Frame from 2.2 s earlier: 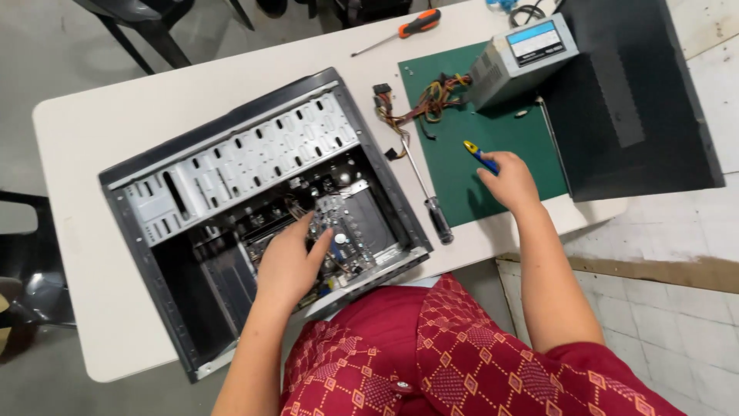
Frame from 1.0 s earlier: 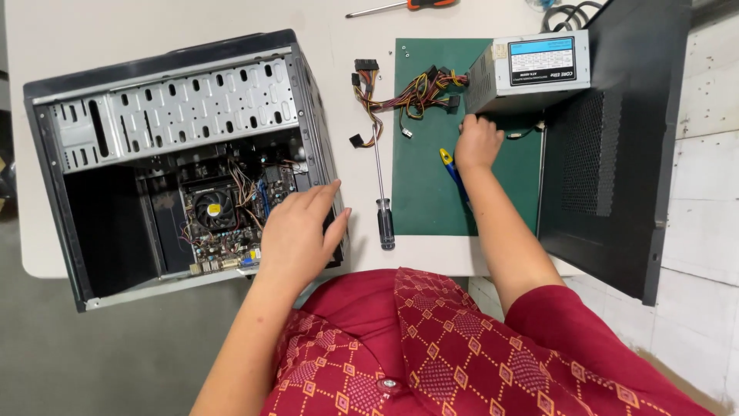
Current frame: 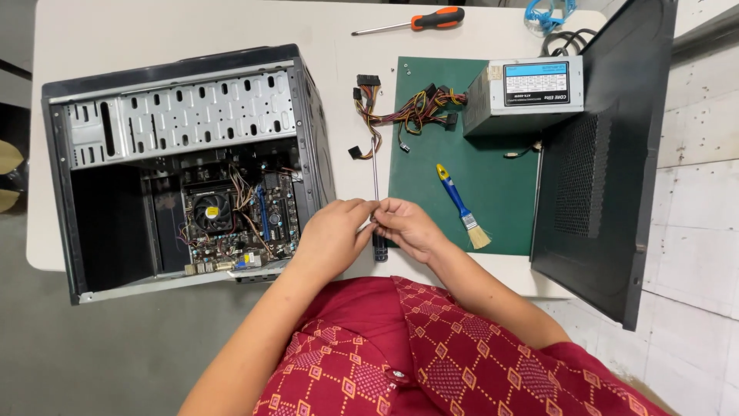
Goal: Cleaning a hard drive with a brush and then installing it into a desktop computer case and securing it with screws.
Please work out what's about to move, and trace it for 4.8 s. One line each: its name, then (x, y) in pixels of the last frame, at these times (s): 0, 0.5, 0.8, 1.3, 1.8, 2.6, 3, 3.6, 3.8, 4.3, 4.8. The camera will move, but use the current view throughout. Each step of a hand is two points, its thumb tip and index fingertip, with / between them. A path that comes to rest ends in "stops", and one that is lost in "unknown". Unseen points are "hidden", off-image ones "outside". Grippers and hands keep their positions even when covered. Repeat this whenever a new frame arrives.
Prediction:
long black-handled screwdriver: (376, 194) (376, 194) (381, 202) (380, 206) (379, 217) (374, 224) (373, 224) stops
left hand: (371, 226)/(376, 206) (371, 211)/(371, 210) (365, 193)/(368, 192) (338, 179)/(346, 177) (311, 160)/(319, 156) (308, 159)/(316, 157) (310, 159)/(318, 155) (307, 159)/(314, 154) (306, 160)/(313, 154) (309, 165)/(315, 160) (309, 166)/(317, 159)
right hand: (374, 213)/(375, 212) (380, 214)/(386, 205) (372, 230)/(386, 199) (386, 223)/(382, 208) (391, 252)/(391, 227) (388, 255)/(386, 232) (388, 256)/(385, 233) (388, 254)/(386, 232) (387, 255)/(385, 233) (388, 256)/(385, 234) (385, 251)/(383, 228)

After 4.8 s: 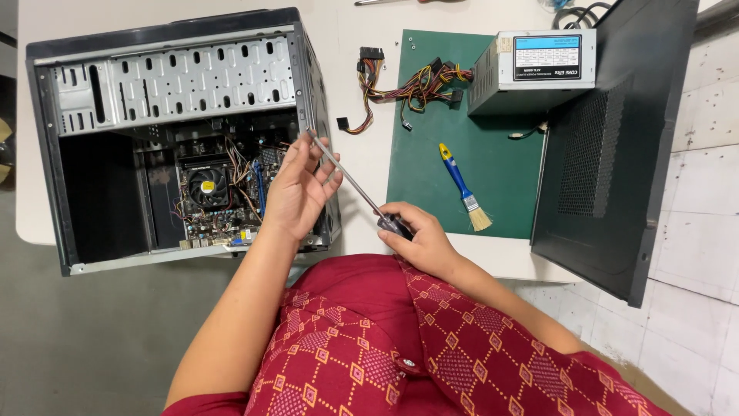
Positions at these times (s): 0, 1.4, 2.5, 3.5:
long black-handled screwdriver: (368, 200) (324, 202) (305, 191) (256, 109)
small silver screw: (308, 132) (280, 98) (244, 116) (169, 108)
left hand: (303, 143)/(312, 136) (271, 123)/(257, 116) (261, 118)/(253, 115) (261, 119)/(255, 117)
right hand: (381, 233)/(379, 210) (322, 237)/(325, 206) (330, 255)/(327, 187) (290, 108)/(304, 100)

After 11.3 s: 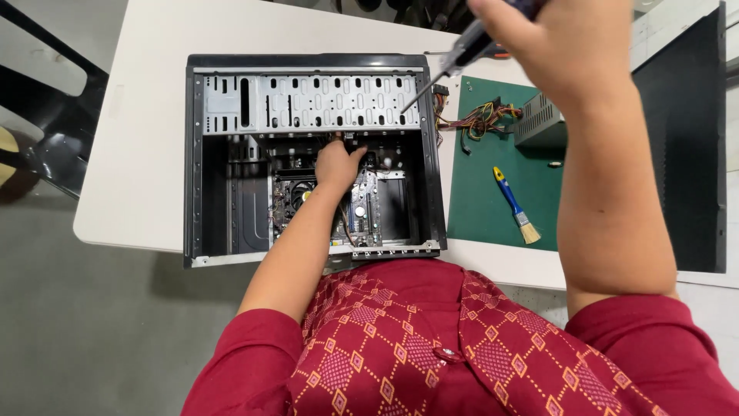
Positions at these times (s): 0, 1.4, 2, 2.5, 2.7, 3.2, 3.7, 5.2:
open black computer case: (314, 157) (314, 157) (314, 157) (307, 148) (303, 149) (304, 144) (297, 151) (297, 151)
long black-handled screwdriver: hidden (504, 189) (444, 196) stops
left hand: (365, 147)/(346, 155) (365, 151)/(335, 141) (372, 170)/(337, 153) (242, 180)/(200, 165) (224, 196)/(189, 176) (211, 188)/(189, 160) (268, 173)/(248, 155) (350, 190)/(332, 195)

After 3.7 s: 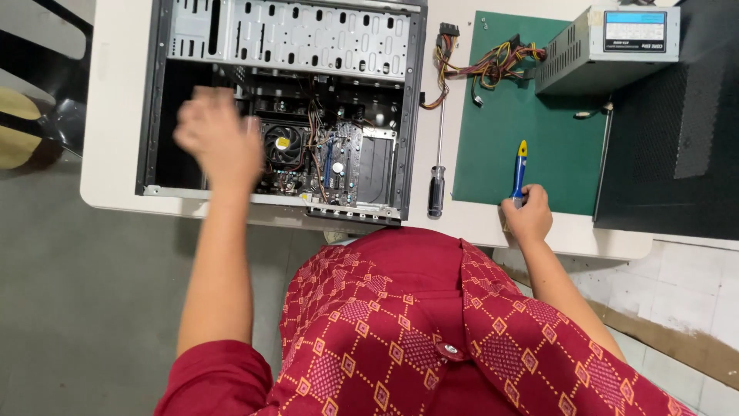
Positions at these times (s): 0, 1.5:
left hand: (249, 123)/(225, 99) (340, 149)/(323, 154)

